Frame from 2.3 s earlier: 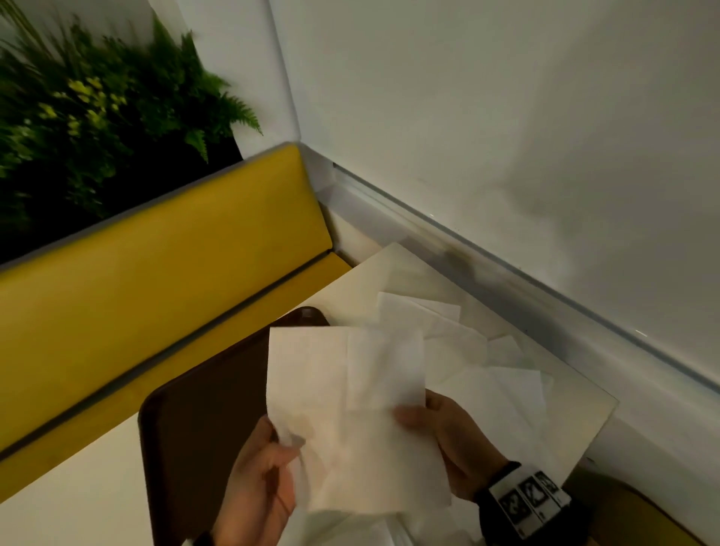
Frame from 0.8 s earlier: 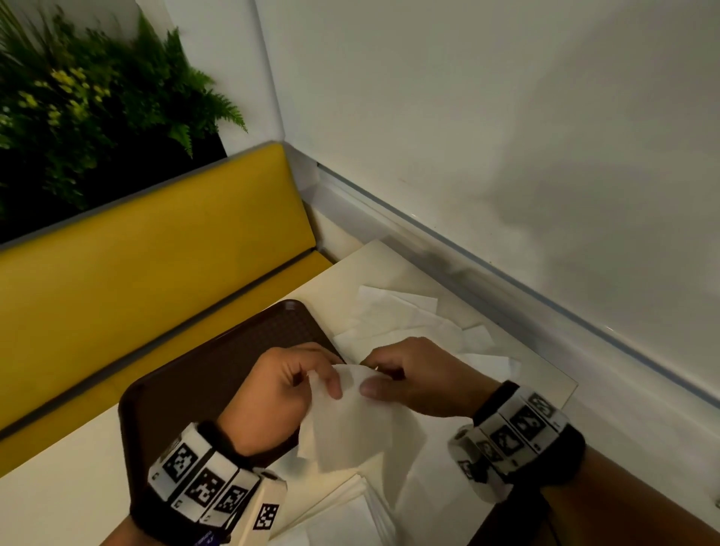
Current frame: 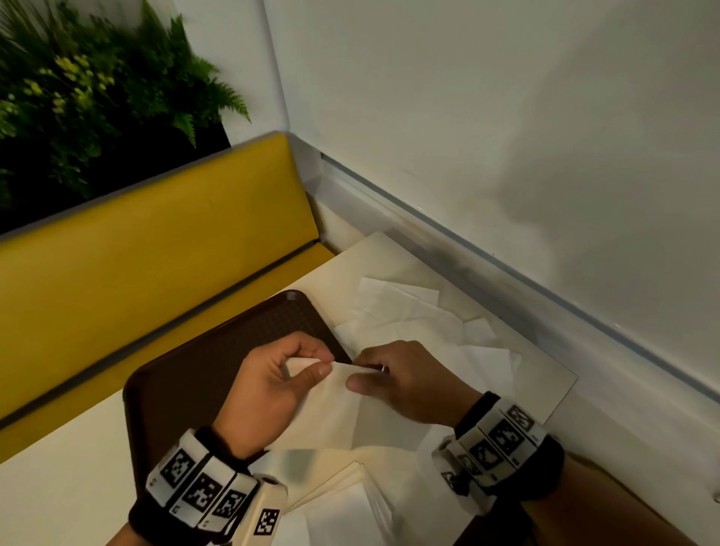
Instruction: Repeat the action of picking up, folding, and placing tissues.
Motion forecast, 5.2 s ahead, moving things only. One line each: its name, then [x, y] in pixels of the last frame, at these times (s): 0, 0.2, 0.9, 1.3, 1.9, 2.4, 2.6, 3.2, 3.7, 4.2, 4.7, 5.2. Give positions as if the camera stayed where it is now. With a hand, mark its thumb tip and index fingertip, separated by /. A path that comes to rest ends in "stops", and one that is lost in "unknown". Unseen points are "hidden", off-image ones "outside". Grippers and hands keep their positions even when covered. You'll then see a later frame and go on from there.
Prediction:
white paper tissue: [343, 408] [340, 414] [331, 538] [327, 540] [338, 521] stops
white paper tissue: hidden hidden [440, 396] [440, 396] [440, 396] [440, 396] [442, 392] [436, 370] [356, 386] [373, 388] [358, 412] [341, 420]
left hand: [327, 369]/[331, 362] [308, 369]/[311, 367] outside/[276, 543] [258, 541]/[270, 535] [352, 454]/[351, 442] [438, 387]/[422, 350] [438, 382]/[426, 351] [419, 333]/[408, 342] [290, 366]/[284, 380] [279, 393]/[293, 379] [298, 360]/[319, 375] [276, 393]/[280, 390]
right hand: [346, 377]/[352, 378] [365, 385]/[371, 390] [362, 480]/[362, 485] [355, 481]/[357, 492] [425, 477]/[426, 484] [520, 494]/[521, 495] [521, 490]/[521, 491] [498, 420]/[497, 417] [396, 374]/[384, 364] [429, 400]/[410, 377] [353, 361]/[338, 346] [388, 389]/[378, 389]

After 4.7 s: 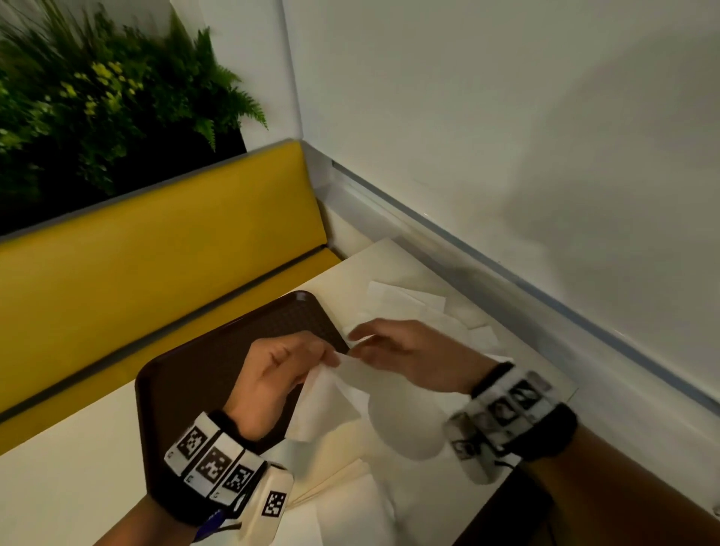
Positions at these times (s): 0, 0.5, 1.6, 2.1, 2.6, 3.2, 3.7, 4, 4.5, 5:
white paper tissue: [366, 405] [348, 415] [334, 535] [335, 524] stops
white paper tissue: hidden hidden [421, 370] [421, 370] [421, 370] [445, 364] [346, 332] [325, 374] [339, 405] [309, 431]
left hand: [317, 346]/[334, 363] [291, 381]/[296, 377] [272, 543]/[275, 528] [404, 414]/[398, 375] [429, 411]/[423, 376] [423, 335]/[432, 338] [296, 332]/[316, 330] [263, 368]/[281, 366] [263, 395]/[271, 384] [257, 389]/[282, 394]
right hand: [366, 352]/[351, 339] [397, 381]/[387, 381] [351, 479]/[354, 470] [515, 446]/[516, 446] [524, 479]/[523, 477] [503, 435]/[501, 429] [404, 338]/[396, 328] [383, 358]/[370, 352] [403, 391]/[395, 384] [306, 395]/[303, 389]

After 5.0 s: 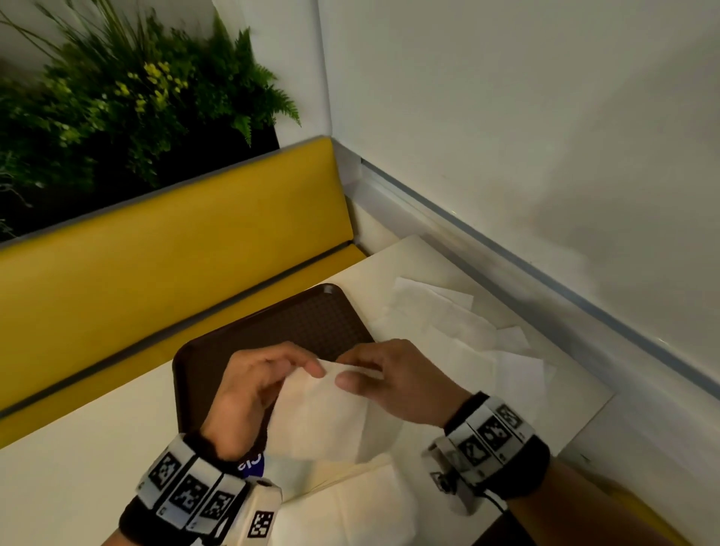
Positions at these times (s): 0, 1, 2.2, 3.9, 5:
white paper tissue: [338, 414] [343, 522] hidden hidden [327, 512]
white paper tissue: hidden [455, 368] [455, 368] [435, 351] [383, 395]
left hand: [294, 367]/[315, 375] [290, 520]/[292, 518] unknown
right hand: [337, 378]/[334, 372] [375, 470]/[375, 480] unknown

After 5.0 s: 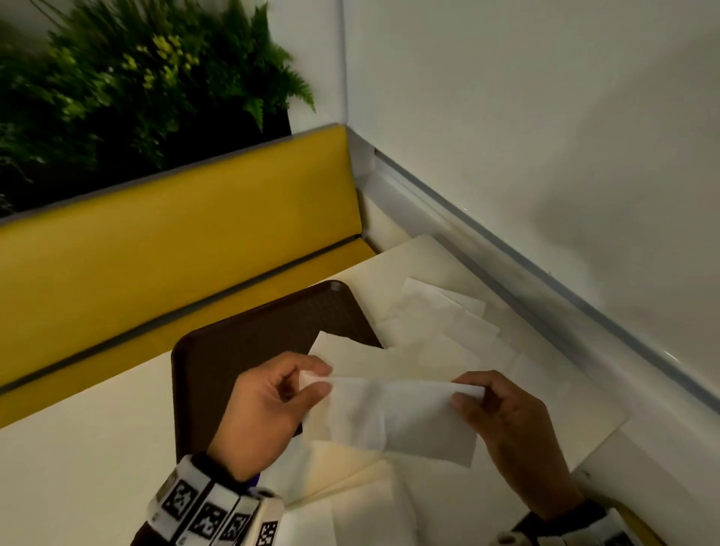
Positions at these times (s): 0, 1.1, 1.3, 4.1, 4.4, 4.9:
white paper tissue: [388, 405] [344, 473] [327, 456] hidden hidden [433, 508]
white paper tissue: [444, 321] [444, 321] [444, 321] [457, 327] [490, 300] [399, 351]
left hand: [327, 386]/[331, 371] [270, 417]/[276, 421] [253, 416]/[261, 418] [477, 345]/[468, 341] [467, 286]/[469, 304] [326, 326]/[340, 325]
right hand: [452, 399]/[453, 393] [371, 424]/[364, 421] [381, 427]/[373, 425] outside [534, 407]/[539, 393] [453, 351]/[441, 336]

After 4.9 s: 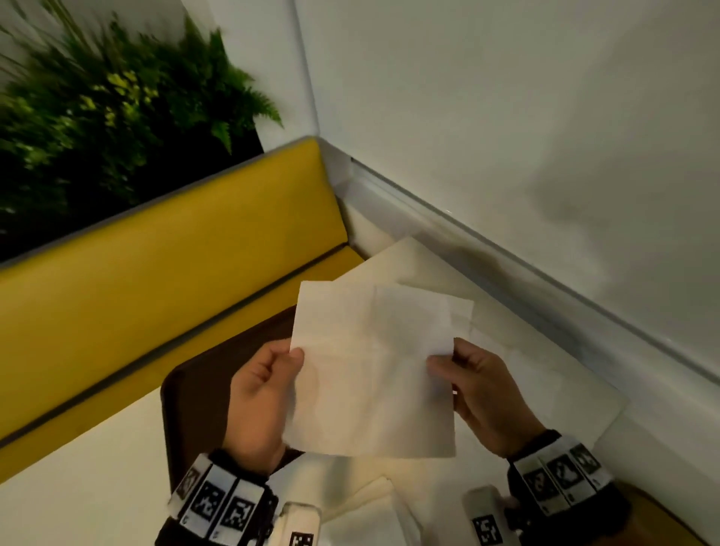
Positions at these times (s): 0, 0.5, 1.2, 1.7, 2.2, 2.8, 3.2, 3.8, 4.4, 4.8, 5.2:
white paper tissue: [374, 369] [426, 399] [390, 465] [362, 484] outside outside [364, 542] stops
white paper tissue: hidden hidden hidden [426, 362] [426, 362] [426, 362] [426, 362] [426, 362] [440, 359] [386, 349] [391, 403]
left hand: [297, 353]/[310, 350] [405, 395]/[417, 366] [380, 435]/[383, 441] [284, 457]/[296, 463] outside outside/[282, 527] [421, 418]/[406, 378] [432, 401]/[425, 371] [424, 366]/[424, 364] [323, 342]/[331, 344] [323, 394]/[319, 380]
right hand: [430, 362]/[417, 347] [436, 384]/[413, 375] [386, 416]/[358, 389] [402, 447]/[394, 444] [372, 524]/[373, 530] [375, 505]/[376, 494] [514, 494]/[512, 490] [541, 523]/[537, 522] [526, 476]/[522, 473] [443, 355]/[433, 341] [429, 385]/[422, 385]

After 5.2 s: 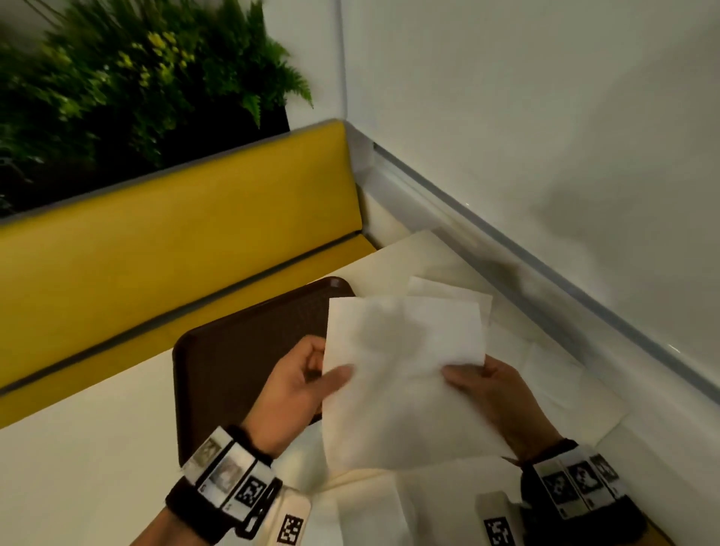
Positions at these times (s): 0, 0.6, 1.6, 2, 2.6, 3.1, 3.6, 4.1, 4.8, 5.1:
white paper tissue: [405, 383] [415, 420] [369, 450] [351, 532] [353, 523] [358, 498] stops
white paper tissue: [452, 292] [452, 292] [452, 292] [452, 292] [452, 292] [452, 292] [452, 292] [449, 311] [414, 298] [390, 343]
left hand: [346, 364]/[341, 351] [350, 377]/[346, 374] [313, 416]/[301, 415] [274, 536]/[282, 537] [299, 535]/[302, 512] [429, 370]/[435, 340] [438, 361]/[445, 329] [441, 338]/[450, 330] [356, 279]/[379, 282] [324, 327]/[342, 318]
right hand: [447, 367]/[440, 367] [499, 396]/[490, 407] [423, 413]/[412, 417] [378, 488]/[378, 499] [376, 479]/[386, 466] [525, 499]/[530, 499] [533, 502]/[535, 501] [533, 496]/[536, 498] [484, 294]/[462, 282] [455, 344]/[441, 330]

